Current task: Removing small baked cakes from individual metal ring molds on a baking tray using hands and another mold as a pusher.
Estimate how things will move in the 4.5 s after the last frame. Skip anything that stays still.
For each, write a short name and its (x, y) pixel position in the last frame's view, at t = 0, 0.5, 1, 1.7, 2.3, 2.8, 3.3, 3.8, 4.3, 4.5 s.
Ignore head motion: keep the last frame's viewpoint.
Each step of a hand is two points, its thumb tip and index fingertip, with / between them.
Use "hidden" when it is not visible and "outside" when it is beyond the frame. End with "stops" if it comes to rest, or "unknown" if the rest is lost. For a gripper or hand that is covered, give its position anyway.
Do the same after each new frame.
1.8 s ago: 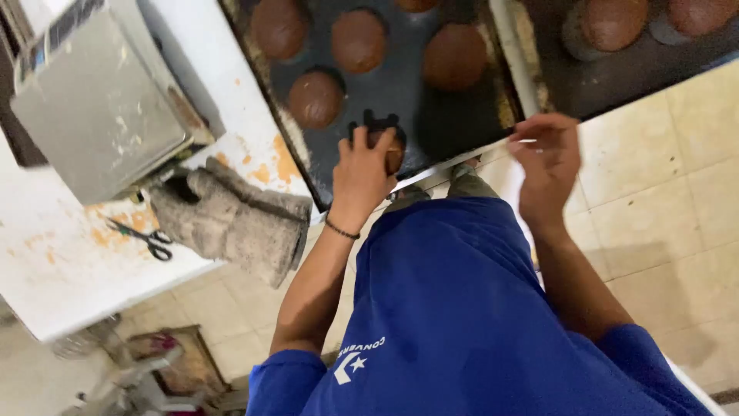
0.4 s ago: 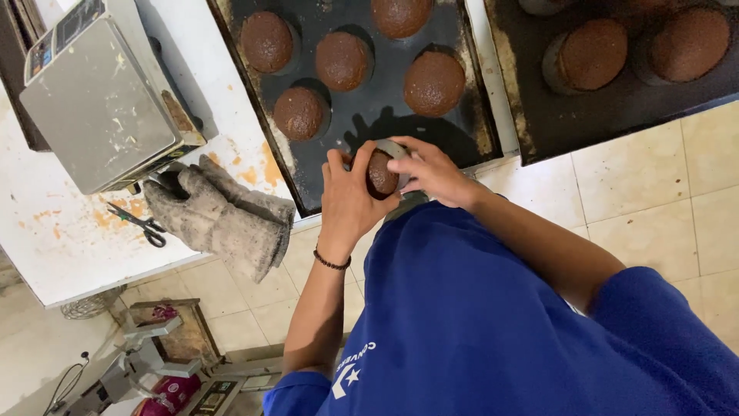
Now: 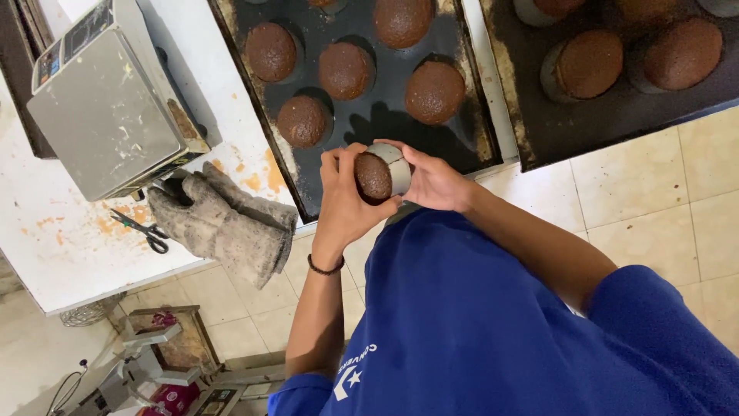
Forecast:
small round brown cake: (373, 177) (368, 177) (396, 167) (374, 175) (368, 156) (368, 156) (368, 156) hidden hidden hidden
metal ring mold: (393, 170) (388, 171) (363, 172) (250, 172) stops
small round brown cake: (435, 92) (435, 92) (435, 92) (435, 92) (435, 92) (448, 91) (440, 92) (418, 130) (405, 159) (398, 163)
metal ring mold: hidden hidden hidden hidden hidden hidden (467, 83) (449, 129) (412, 160) (407, 165)
left hand: (400, 202)/(367, 149) (394, 198)/(368, 148) (377, 189)/(350, 138) (258, 185)/(211, 159) (440, 142)/(436, 65) (462, 126)/(458, 57) (448, 129)/(455, 66) (464, 165)/(431, 97) (407, 153)/(411, 123) (403, 156)/(406, 128)
right hand: (403, 147)/(377, 138) (400, 153)/(378, 140) (407, 136)/(377, 129) (351, 187)/(361, 154) (447, 190)/(452, 156) (498, 171)/(506, 140) (490, 155)/(495, 121) (439, 171)/(448, 94) (417, 198)/(409, 130) (411, 223)/(407, 117)

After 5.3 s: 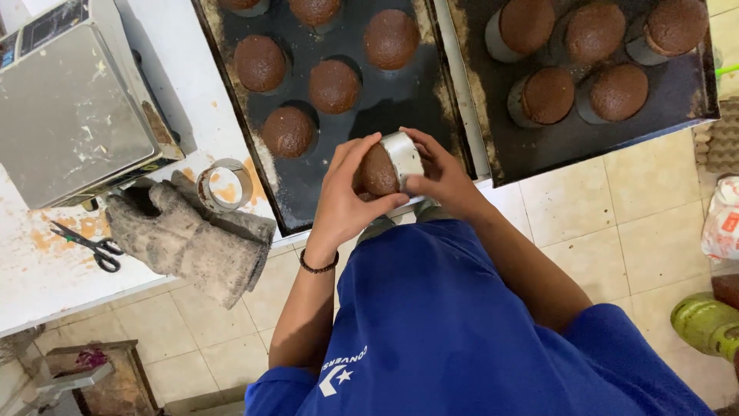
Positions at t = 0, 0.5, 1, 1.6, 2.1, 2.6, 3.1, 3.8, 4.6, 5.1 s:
small round brown cake: (380, 169) (385, 180) (386, 174) (377, 161) (382, 160) (381, 164) (388, 173) (386, 175) (390, 163) (396, 168)
metal ring mold: (403, 161) (410, 170) (412, 165) (400, 147) (402, 150) (401, 152) (412, 158) (415, 163) (419, 151) (430, 157)
left hand: (412, 201)/(382, 133) (411, 213)/(397, 145) (413, 213)/(391, 136) (408, 194)/(378, 120) (415, 194)/(374, 114) (409, 198)/(378, 120) (417, 200)/(391, 135) (407, 208)/(398, 142) (402, 193)/(396, 127) (410, 201)/(413, 133)
right hand: (405, 184)/(403, 130) (414, 155)/(399, 132) (428, 157)/(405, 124) (432, 165)/(429, 103) (408, 162)/(401, 121) (392, 193)/(399, 122) (408, 161)/(399, 133) (397, 197)/(390, 128) (404, 186)/(409, 106) (408, 198)/(414, 114)

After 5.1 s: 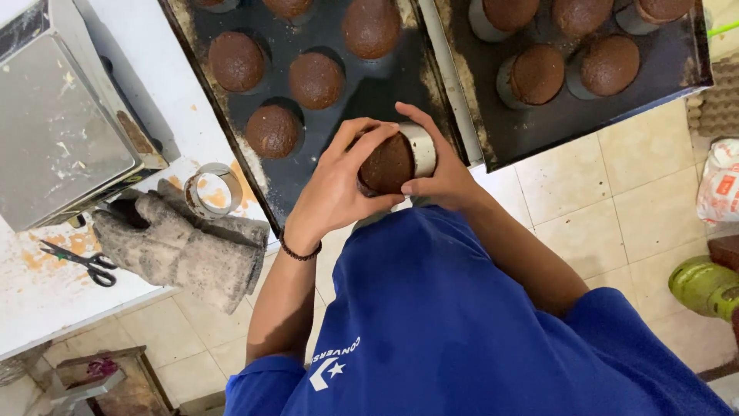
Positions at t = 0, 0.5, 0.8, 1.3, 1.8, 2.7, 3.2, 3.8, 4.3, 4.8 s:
small round brown cake: (386, 162) (402, 161) (406, 160) (408, 150) (385, 170) (390, 174) (381, 188) (341, 186) stops
metal ring mold: (418, 151) (432, 150) (435, 149) (442, 140) (408, 156) (417, 160) (404, 170) (371, 176) (366, 174) (373, 174)
left hand: (401, 198)/(399, 128) (412, 194)/(415, 127) (415, 189)/(419, 126) (411, 206)/(418, 117) (399, 212)/(376, 139) (404, 208)/(394, 141) (389, 230)/(375, 158) (363, 233)/(324, 155) (369, 217)/(340, 150) (371, 221)/(330, 152)
right hand: (399, 195)/(399, 106) (414, 198)/(410, 113) (417, 195)/(412, 109) (429, 169)/(416, 100) (410, 192)/(403, 115) (408, 196)/(405, 119) (408, 201)/(381, 133) (375, 224)/(372, 134) (358, 218)/(356, 152) (362, 227)/(370, 135)

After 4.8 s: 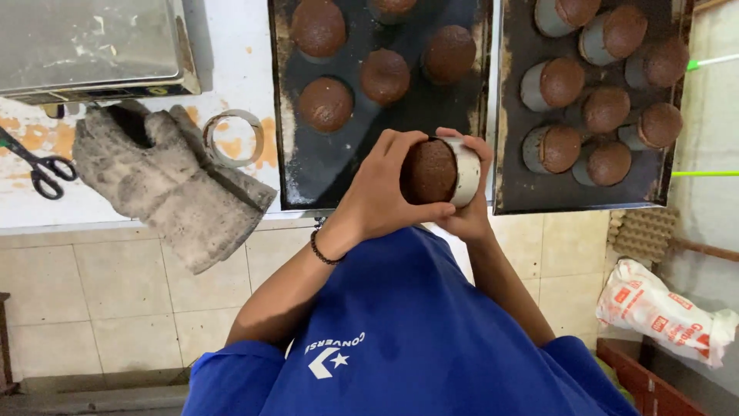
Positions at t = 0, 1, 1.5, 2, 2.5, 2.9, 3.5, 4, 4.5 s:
small round brown cake: (430, 171) (450, 179) (442, 177) (443, 178) (444, 180) (468, 176) (456, 146) (448, 144) (450, 142)
metal ring mold: (463, 172) (480, 170) (477, 168) (475, 166) (467, 176) (474, 173) (523, 174) (526, 195) (522, 199)
left hand: (450, 212)/(428, 140) (461, 219)/(454, 148) (461, 216)/(451, 144) (463, 212)/(454, 143) (470, 212)/(472, 147) (500, 209)/(490, 150) (480, 180)/(480, 123) (456, 180)/(490, 118) (460, 170)/(482, 126)
right hand: (429, 217)/(467, 138) (473, 198)/(475, 143) (471, 196)/(467, 141) (471, 185)/(467, 139) (495, 165)/(482, 140) (516, 158)/(508, 137) (589, 157)/(562, 138) (590, 177)/(567, 157) (581, 185)/(560, 161)

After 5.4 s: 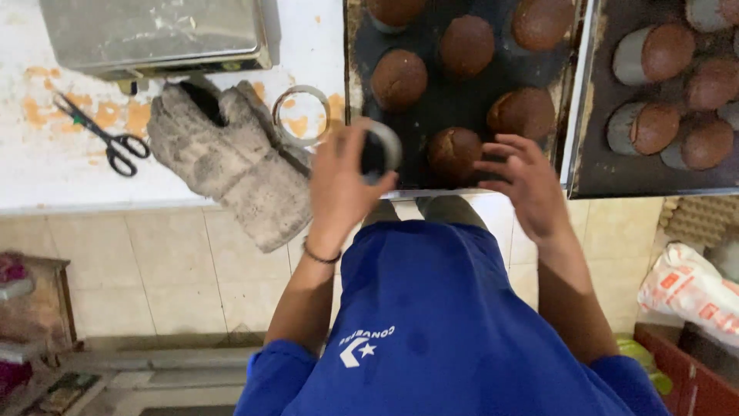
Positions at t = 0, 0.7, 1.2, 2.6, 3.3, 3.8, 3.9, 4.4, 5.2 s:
metal ring mold: (372, 151) (301, 123) stops
small round brown cake: (398, 80) (398, 80) (401, 82) (413, 78) (443, 133) (458, 135) (453, 138) (462, 141) (471, 152)
metal ring mold: hidden hidden hidden (435, 71) (457, 134) (487, 132) (487, 134) (492, 139) (505, 140)
left hand: (393, 176)/(365, 119) (407, 134)/(394, 61) (434, 114)/(421, 34) (456, 96)/(447, 44) (512, 144)/(481, 87) (566, 197)/(498, 79) (550, 177)/(507, 81) (556, 180)/(498, 93) (537, 181)/(519, 101)
right hand: (511, 158)/(502, 137) (582, 140)/(611, 111) (529, 135)/(563, 65) (538, 138)/(568, 88) (494, 169)/(495, 81) (505, 147)/(502, 87) (508, 141)/(498, 92) (516, 191)/(521, 83) (588, 123)/(499, 91)

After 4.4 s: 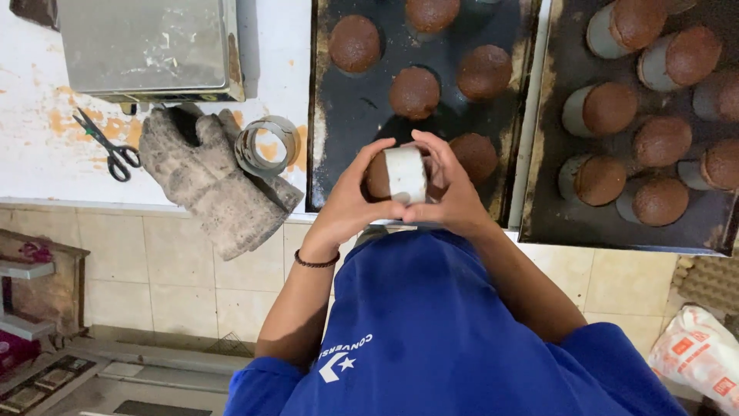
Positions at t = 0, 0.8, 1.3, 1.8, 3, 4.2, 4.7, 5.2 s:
small round brown cake: (385, 176) (385, 186) (377, 178) (374, 181) (380, 179) (401, 167) (404, 162) (410, 159)
metal ring mold: (405, 176) (411, 177) (403, 176) (405, 173) (407, 167) (414, 169) (423, 158) (426, 157)
left hand: (418, 216)/(394, 137) (416, 216)/(393, 145) (399, 209)/(378, 143) (399, 203)/(379, 148) (393, 206)/(387, 157) (392, 176)/(396, 139) (398, 167)/(401, 135) (394, 149)/(409, 135)
right hand: (402, 223)/(417, 130) (451, 169)/(407, 135) (416, 203)/(408, 129) (392, 185)/(401, 129) (393, 179)/(406, 130) (400, 204)/(405, 131) (414, 190)/(411, 118) (407, 193)/(410, 113)

